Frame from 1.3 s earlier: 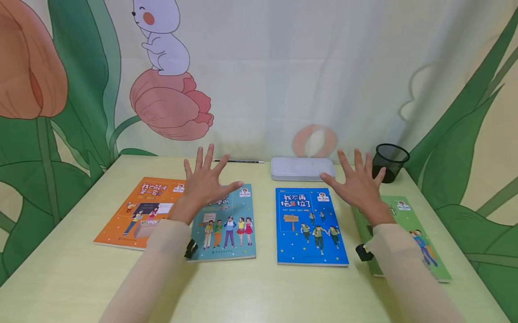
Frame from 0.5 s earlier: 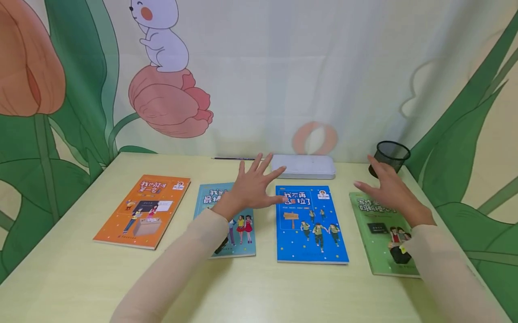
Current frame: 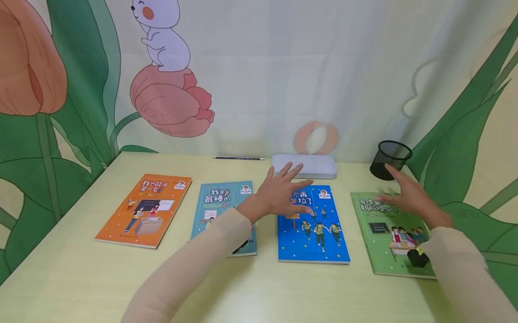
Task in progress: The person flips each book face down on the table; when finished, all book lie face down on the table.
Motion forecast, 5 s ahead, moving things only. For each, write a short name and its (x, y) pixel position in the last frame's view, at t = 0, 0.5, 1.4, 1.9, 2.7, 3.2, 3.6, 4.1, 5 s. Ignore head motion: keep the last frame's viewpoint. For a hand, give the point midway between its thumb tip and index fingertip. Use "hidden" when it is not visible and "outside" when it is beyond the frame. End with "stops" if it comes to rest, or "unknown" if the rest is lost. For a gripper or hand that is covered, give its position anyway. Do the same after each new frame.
left hand: (308, 193) (331, 204) (362, 230) (371, 241) (373, 247) (373, 248) unknown
right hand: (371, 179) (384, 185) (380, 189) (379, 189) (377, 194) (376, 197) (377, 196) (385, 188) (394, 186)

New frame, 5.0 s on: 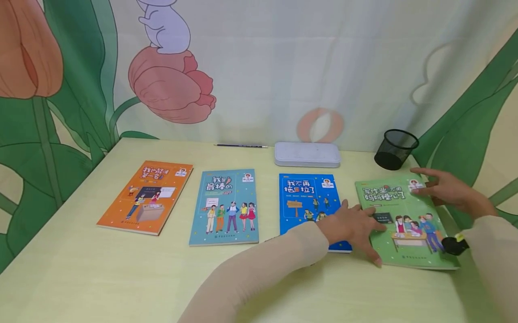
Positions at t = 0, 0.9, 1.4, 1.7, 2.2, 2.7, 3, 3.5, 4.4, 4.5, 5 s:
green book: (405, 222) (407, 218) (410, 215) (413, 210) (409, 192) (407, 180) (407, 178) (407, 176) (410, 163) (410, 163) (414, 167)
right hand: (398, 177) (401, 177) (401, 175) (406, 167) (412, 148) (415, 135) stops

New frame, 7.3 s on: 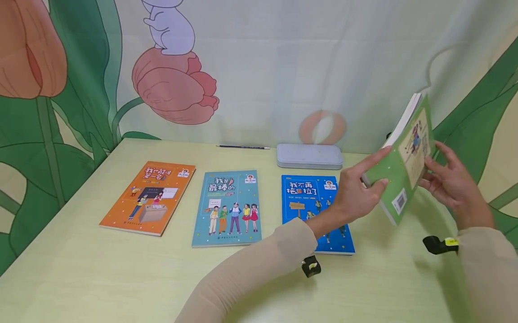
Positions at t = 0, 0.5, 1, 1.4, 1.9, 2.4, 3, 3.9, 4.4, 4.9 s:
green book: (406, 159) (408, 159) (405, 167) (400, 180) (398, 193) (401, 203) (401, 211) (401, 215) stops
left hand: (377, 164) (377, 165) (373, 172) (370, 188) (368, 202) (374, 211) (377, 219) stops

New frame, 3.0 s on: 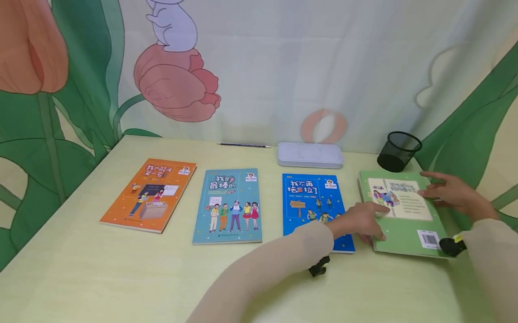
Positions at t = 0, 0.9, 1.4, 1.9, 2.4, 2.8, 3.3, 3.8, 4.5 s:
left hand: (378, 219) (380, 217) (379, 217) (379, 218) (379, 218) (377, 217) (361, 218) (322, 229) (300, 235)

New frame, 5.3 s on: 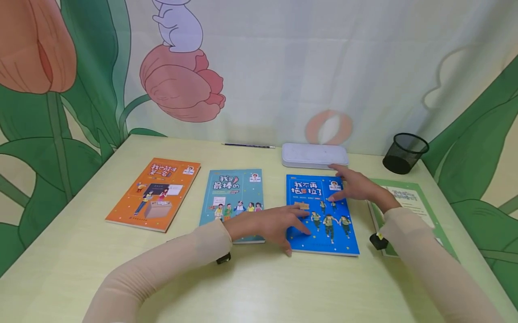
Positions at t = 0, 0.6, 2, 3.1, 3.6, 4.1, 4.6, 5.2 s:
bright blue book: (321, 213) (321, 213) (321, 211) (324, 210) (323, 202) (322, 194) (322, 190) (322, 186)
left hand: (299, 238) (299, 238) (299, 238) (301, 239) (327, 236) (348, 236) (346, 222) (344, 220)
right hand: (321, 179) (317, 178) (327, 174) (331, 172) (335, 163) (340, 155) (342, 151) (342, 147)

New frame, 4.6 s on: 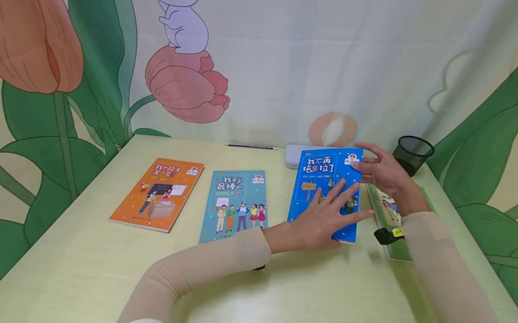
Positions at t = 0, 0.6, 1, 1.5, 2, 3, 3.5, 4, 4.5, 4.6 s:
bright blue book: (326, 192) (326, 188) (329, 185) (332, 180) (336, 173) (341, 166) (335, 166) (334, 159) stops
left hand: (350, 225) (348, 223) (345, 220) (335, 214) (327, 205) (319, 184) (314, 173) (309, 164) stops
right hand: (346, 153) (346, 149) (349, 147) (349, 145) (353, 144) (359, 130) (364, 125) (366, 132) (354, 145) (354, 146)

